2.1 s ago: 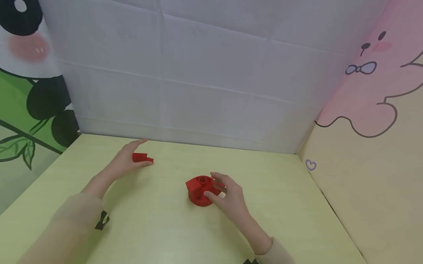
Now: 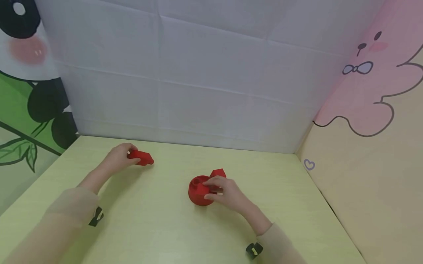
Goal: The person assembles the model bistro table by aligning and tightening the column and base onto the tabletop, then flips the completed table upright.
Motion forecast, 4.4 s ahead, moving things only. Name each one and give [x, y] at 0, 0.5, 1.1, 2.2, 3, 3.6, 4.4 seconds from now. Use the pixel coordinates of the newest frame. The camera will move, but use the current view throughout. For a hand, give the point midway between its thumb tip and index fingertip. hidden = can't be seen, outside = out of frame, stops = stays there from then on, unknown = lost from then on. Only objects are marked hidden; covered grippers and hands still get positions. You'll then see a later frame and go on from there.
red table leg with screw tip: [141, 158] [155, 157] [176, 169] [189, 185] stops
left hand: [133, 155] [150, 153] [173, 165] [188, 183] [189, 185] [192, 184] [187, 180]
right hand: [199, 190] [204, 192] [209, 191] [205, 190] stops

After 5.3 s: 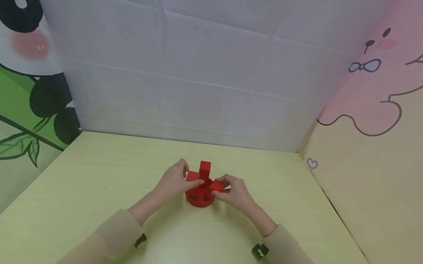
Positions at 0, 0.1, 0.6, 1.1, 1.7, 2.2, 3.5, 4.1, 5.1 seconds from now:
left hand: [189, 177] [189, 177] [193, 179] [191, 182] [195, 179] [198, 183] [187, 182] stops

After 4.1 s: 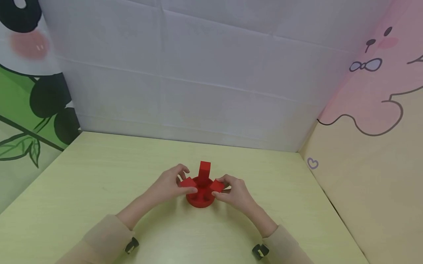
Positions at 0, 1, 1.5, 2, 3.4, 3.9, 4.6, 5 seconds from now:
red table leg with screw tip: [188, 185] [189, 182] [189, 180] [189, 180] [195, 181] [196, 180] [196, 181] [197, 183]
left hand: [188, 181] [187, 180] [188, 174] [185, 178] [190, 174] [192, 173] [195, 177] [195, 181]

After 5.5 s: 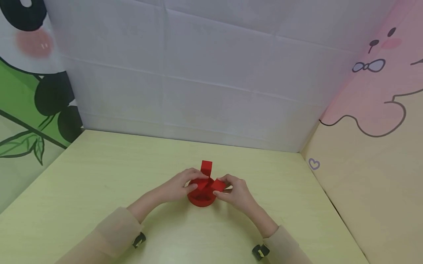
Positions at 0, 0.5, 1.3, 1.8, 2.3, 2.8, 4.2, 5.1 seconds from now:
red round tabletop with two attached legs: [202, 194] [202, 194] [201, 193] [201, 193] [202, 193] [202, 193] [201, 191] [200, 183]
red table leg with screw tip: [200, 184] [200, 184] [195, 185] [193, 185] [192, 185] [191, 183] [194, 174] [193, 165]
left hand: [197, 182] [198, 182] [194, 185] [192, 180] [190, 185] [187, 184] [192, 173] [190, 157]

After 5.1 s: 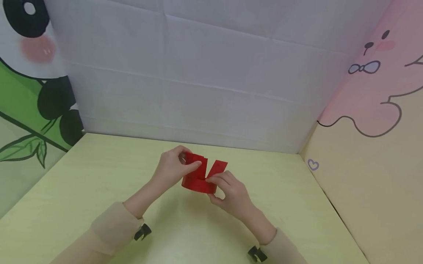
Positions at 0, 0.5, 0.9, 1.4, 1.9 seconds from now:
red round tabletop with two attached legs: [200, 184] [206, 180] [207, 181] [203, 172] [202, 172]
red table leg with screw tip: [193, 166] [191, 175] [190, 183] [188, 193] [188, 191]
left hand: [189, 158] [191, 171] [194, 181] [191, 173] [191, 172]
right hand: [203, 187] [214, 175] [216, 171] [209, 173] [206, 172]

